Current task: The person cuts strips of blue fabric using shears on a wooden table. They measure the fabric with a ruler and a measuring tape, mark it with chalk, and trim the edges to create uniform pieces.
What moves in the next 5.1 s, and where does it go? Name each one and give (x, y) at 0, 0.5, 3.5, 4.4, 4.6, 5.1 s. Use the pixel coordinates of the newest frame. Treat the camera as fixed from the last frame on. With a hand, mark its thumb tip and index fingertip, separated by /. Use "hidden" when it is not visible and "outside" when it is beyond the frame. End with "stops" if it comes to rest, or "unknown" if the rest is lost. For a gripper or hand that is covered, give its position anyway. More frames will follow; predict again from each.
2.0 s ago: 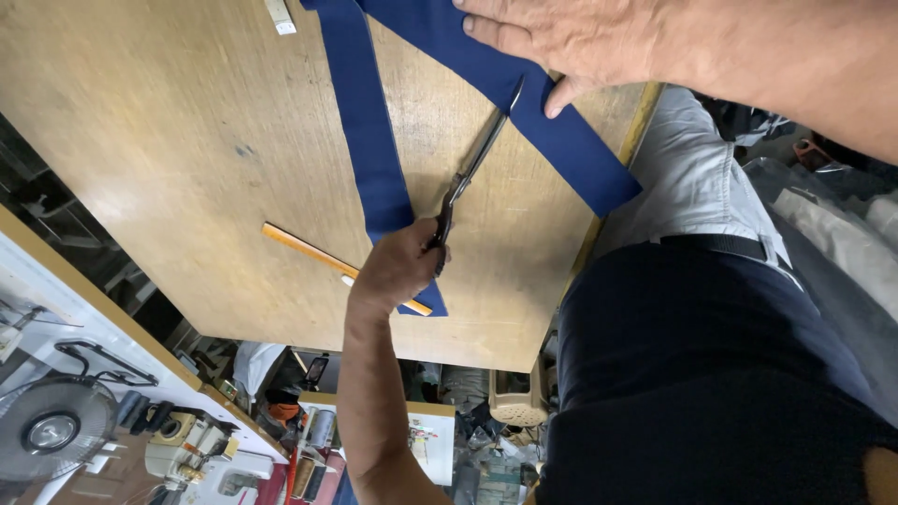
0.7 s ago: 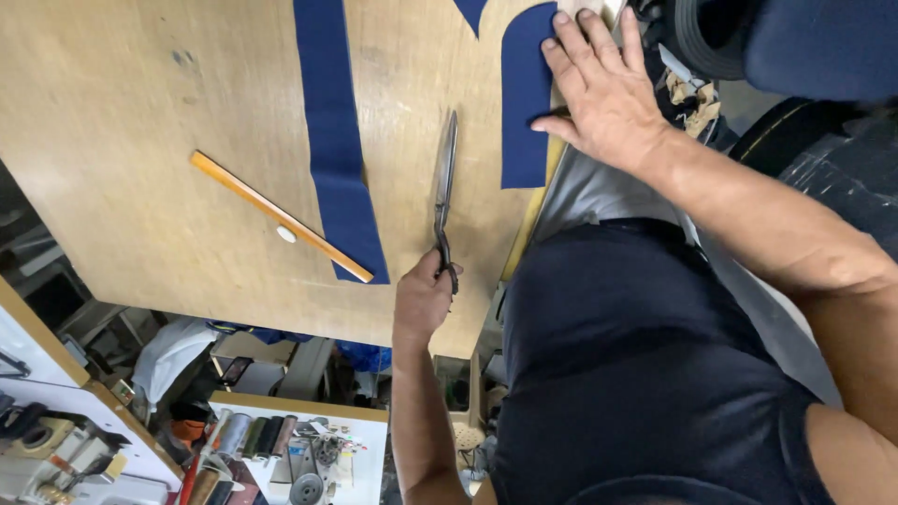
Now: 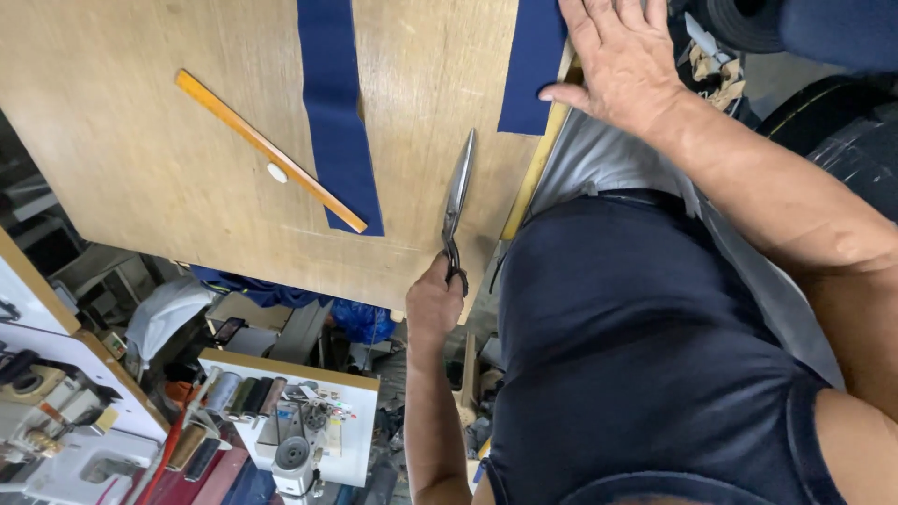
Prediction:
large metal tailor's shears: (452, 217) (439, 214) (451, 215) (454, 201) (454, 202) (456, 185)
small rounded blue fabric piece: (533, 59) (526, 48) (478, 83) stops
left hand: (454, 274)/(453, 271) (458, 267)/(454, 261) (451, 272)/(463, 249) (459, 258)/(470, 237) (458, 260)/(470, 239) (461, 246)/(471, 226)
right hand: (543, 99)/outside (544, 81)/(533, 50) unknown

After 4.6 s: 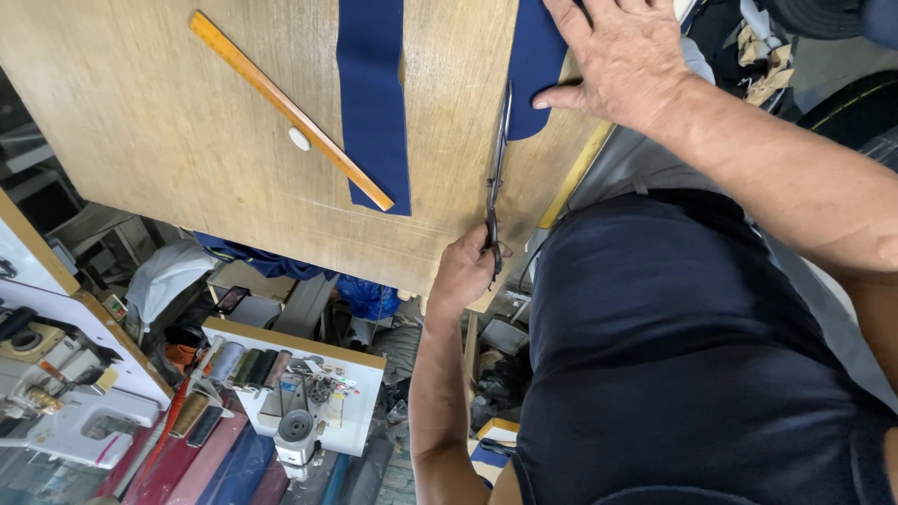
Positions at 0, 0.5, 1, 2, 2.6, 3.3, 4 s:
large metal tailor's shears: (495, 182) (500, 163) (503, 143) (504, 124) (506, 101) (511, 65) (392, 175)
left hand: (496, 246)/(509, 224) (500, 231)/(512, 210) (506, 214)/(518, 186) (505, 195)/(516, 174) (505, 178)/(517, 157) (508, 154)/(522, 130) (451, 224)/(436, 199)

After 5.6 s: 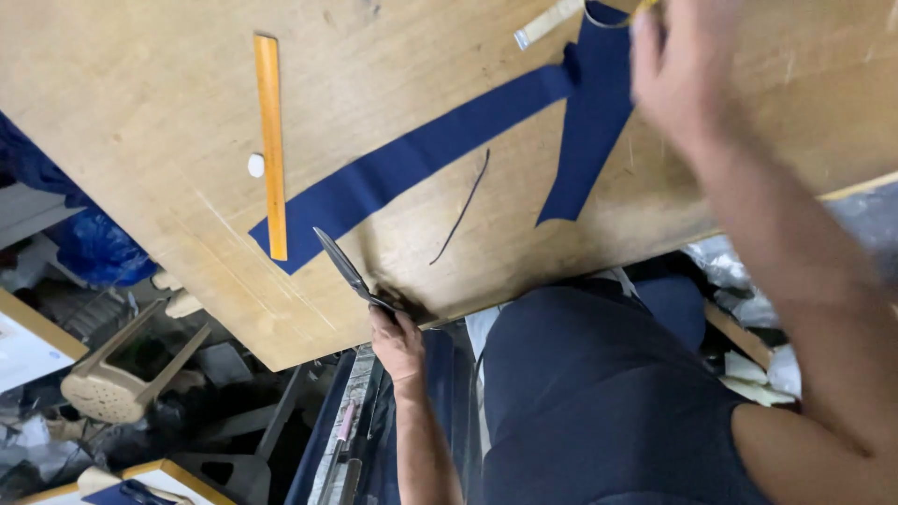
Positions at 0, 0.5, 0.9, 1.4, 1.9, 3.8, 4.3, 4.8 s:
large metal tailor's shears: (361, 286) (346, 225) (336, 185) (374, 244) (383, 261) (433, 261) stops
tapered blue fabric piece: (595, 112) (584, 180) (547, 216) (554, 216) (652, 131) stops
long narrow blue fabric strip: (410, 157) (410, 157) (410, 157) (410, 157) (410, 157) (410, 157) (410, 157) (416, 129)
yellow and white measuring tape: (606, 14) hidden hidden hidden hidden hidden hidden outside
left hand: (397, 313)/(391, 308) (365, 267)/(349, 254) (344, 242)/(330, 228) (382, 294)/(368, 293) (404, 301)/(387, 299) (388, 232)/(355, 215) (394, 228)/(358, 210) (318, 215)/(301, 203)
right hand: (616, 58)/(625, 27) (528, 242)/(557, 211) (571, 244)/(565, 213) (579, 263)/(593, 234) (614, 271)/(628, 235) unknown

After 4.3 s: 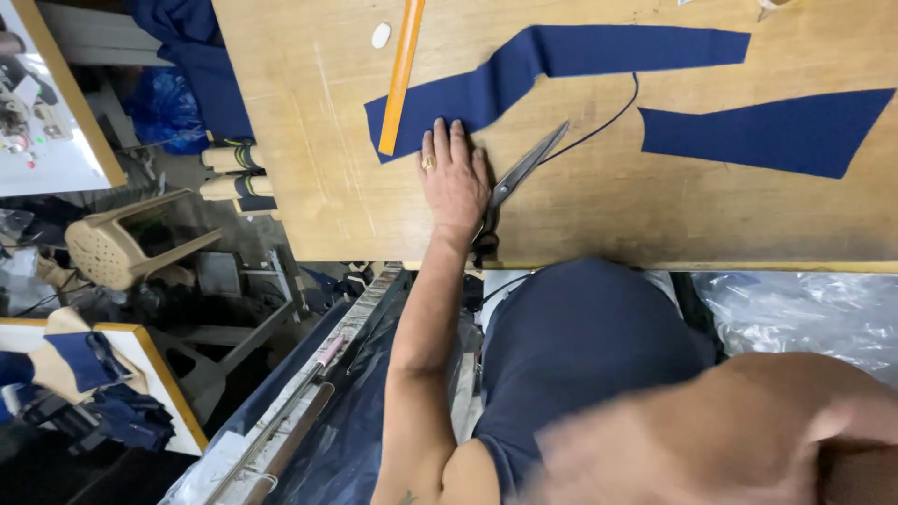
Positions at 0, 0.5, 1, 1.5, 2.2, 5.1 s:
left hand: (479, 152)/(456, 122) (419, 109)/(411, 90) (511, 132)/(517, 95) (616, 169)/(601, 132) (624, 170)/(608, 135) (630, 147)/(612, 97)

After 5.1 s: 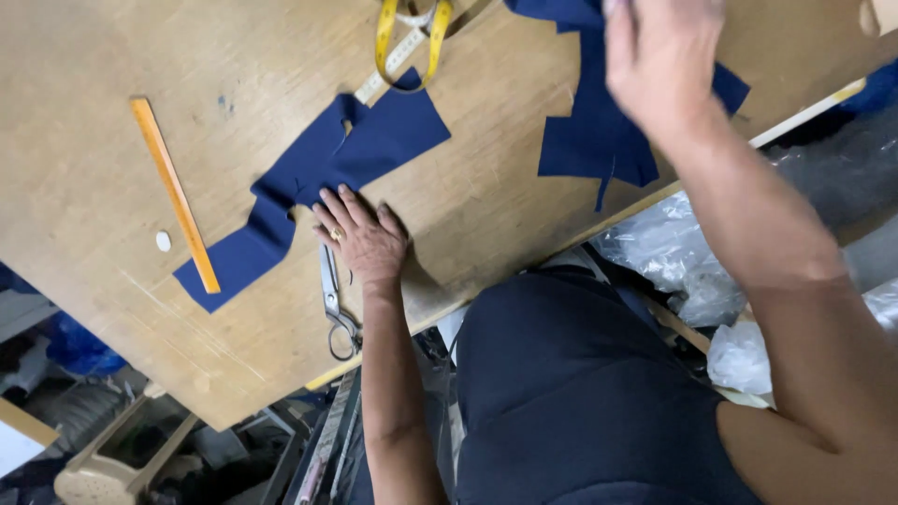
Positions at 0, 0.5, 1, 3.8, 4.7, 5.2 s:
large long blue fabric panel: (561, 11) (490, 132) (483, 125) (446, 158) (391, 271) (384, 275)
left hand: (387, 207)/(342, 185) (451, 250)/(451, 248) (446, 319)/(451, 306) (311, 340)/(302, 322) (243, 403)/(223, 377) (234, 258)/(217, 236)
right hand: (619, 1)/outside (470, 276)/(459, 256) (475, 133)/(471, 133) (564, 100)/(577, 79) (438, 271)/(468, 233) (436, 265)/(467, 229)

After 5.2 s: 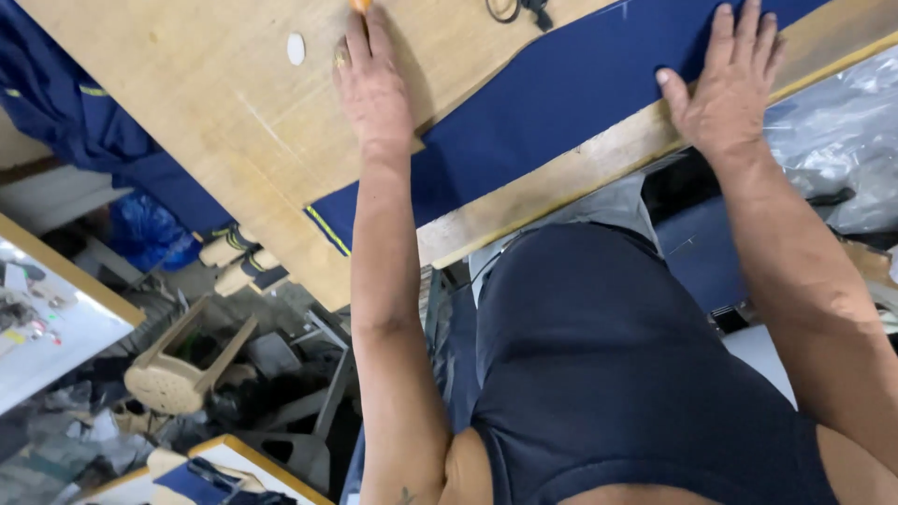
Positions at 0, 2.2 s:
large long blue fabric panel: (568, 95) (598, 75)
left hand: (382, 58)/(369, 16) (331, 224)/(319, 231)
right hand: (660, 67)/(725, 5) outside

